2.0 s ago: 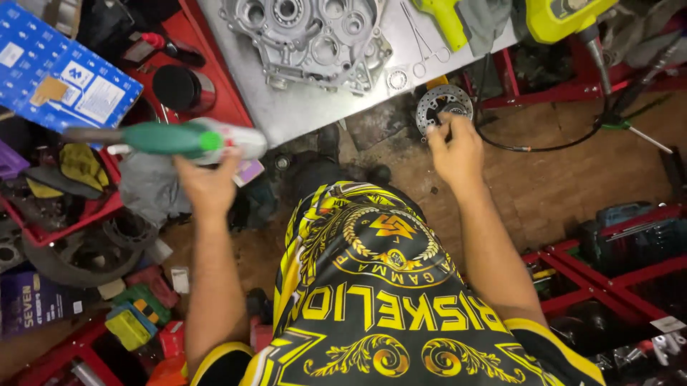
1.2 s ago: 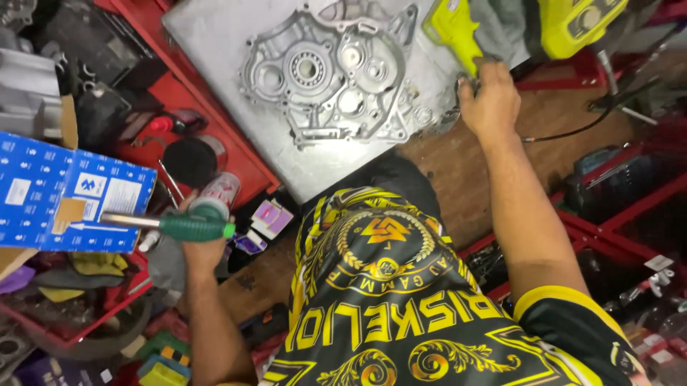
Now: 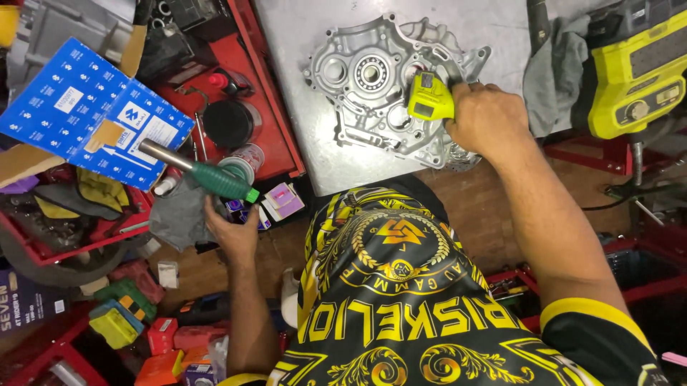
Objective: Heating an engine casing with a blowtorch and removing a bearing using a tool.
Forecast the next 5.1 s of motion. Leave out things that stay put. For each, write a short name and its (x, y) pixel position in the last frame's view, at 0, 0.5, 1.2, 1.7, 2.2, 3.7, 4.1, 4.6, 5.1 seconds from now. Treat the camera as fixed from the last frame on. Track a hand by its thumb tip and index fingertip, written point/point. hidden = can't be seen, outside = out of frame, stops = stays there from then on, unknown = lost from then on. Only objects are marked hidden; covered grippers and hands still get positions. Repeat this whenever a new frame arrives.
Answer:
yellow-green infrared thermometer gun: (433, 98) (430, 94) (431, 95) (431, 97) (431, 98) (531, 103) stops
steel forceps: (483, 119) (483, 119) (483, 119) (483, 119) (483, 119) (483, 119) (483, 119) (480, 121) (492, 135)
small steel ball bearing: hidden hidden hidden hidden hidden (477, 164) (449, 183) (415, 188) (411, 183)
clear plastic bearing wrapper: hidden hidden hidden hidden hidden (477, 161) (447, 184) (406, 199) (400, 189)
left hand: (256, 208)/(206, 195) (257, 203)/(209, 192) (263, 205)/(216, 194) (262, 209)/(215, 197) (265, 211)/(218, 198) (479, 173)/(479, 165) (468, 180)/(477, 173) (438, 199)/(453, 171) (437, 197)/(460, 167)
right hand: (450, 121)/(463, 103) (447, 117)/(461, 99) (448, 119)/(463, 102) (446, 122)/(462, 103) (447, 124)/(462, 104) (512, 187)/(513, 189) (523, 156)/(540, 142) (500, 146)/(521, 136) (498, 172)/(518, 153)

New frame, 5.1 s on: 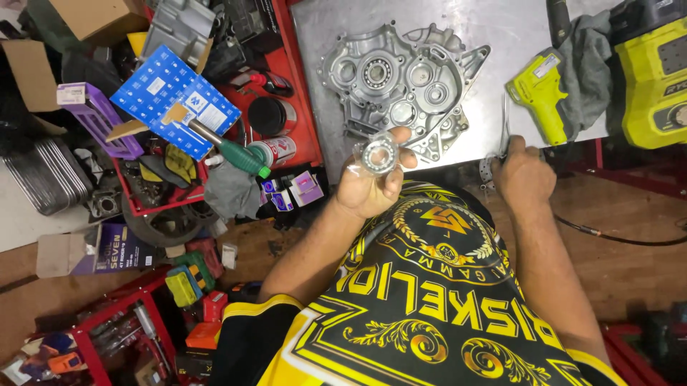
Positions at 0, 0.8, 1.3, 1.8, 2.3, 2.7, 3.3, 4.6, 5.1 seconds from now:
steel forceps: (505, 134) (499, 191) (440, 176) (422, 160) (427, 103) (405, 44) (416, 54) (421, 58) (428, 62)
small steel ball bearing: (379, 157) (414, 146) (400, 141) (387, 122) (361, 54) (332, 16) (341, 30) (345, 35) (355, 39)
clear plastic bearing wrapper: (368, 161) (411, 148) (403, 144) (392, 131) (341, 93) (325, 107) (319, 107) stops
left hand: (381, 159)/(405, 133) (402, 154)/(401, 128) (394, 151)/(392, 127) (382, 139)/(382, 121) (329, 100)/(326, 95) (310, 112)/(312, 109) stops
right hand: (494, 165)/(517, 147) (489, 216)/(517, 208) (458, 216)/(495, 224) (438, 201)/(472, 204) (430, 145)/(467, 133) (414, 64)/(442, 50) (430, 74)/(455, 52) (434, 81)/(459, 58) (444, 88)/(465, 56)

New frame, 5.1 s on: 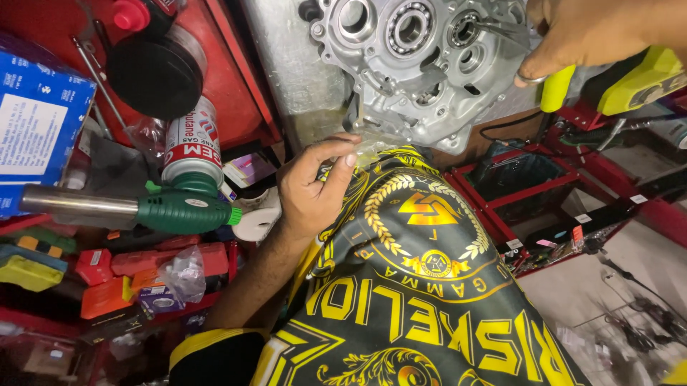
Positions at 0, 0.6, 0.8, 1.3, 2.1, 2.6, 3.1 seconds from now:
small steel ball bearing: (464, 29) (464, 29) (463, 27) (468, 28) (464, 31) (485, 40) (506, 67)
clear plastic bearing wrapper: (375, 147) (376, 146) (377, 145) (380, 145) (378, 148) (399, 163) (378, 186)
left hand: (348, 156)/(350, 150) (347, 155)/(351, 148) (348, 154)/(352, 147) (352, 154)/(354, 148) (351, 156)/(354, 150) (372, 171)/(372, 162) (353, 194)/(350, 187)
right hand: (521, 87)/(567, 45) (527, 86)/(568, 60) (524, 89)/(572, 49) (531, 88)/(551, 22) (516, 89)/(551, 46) (585, 73)/(636, 56) unknown

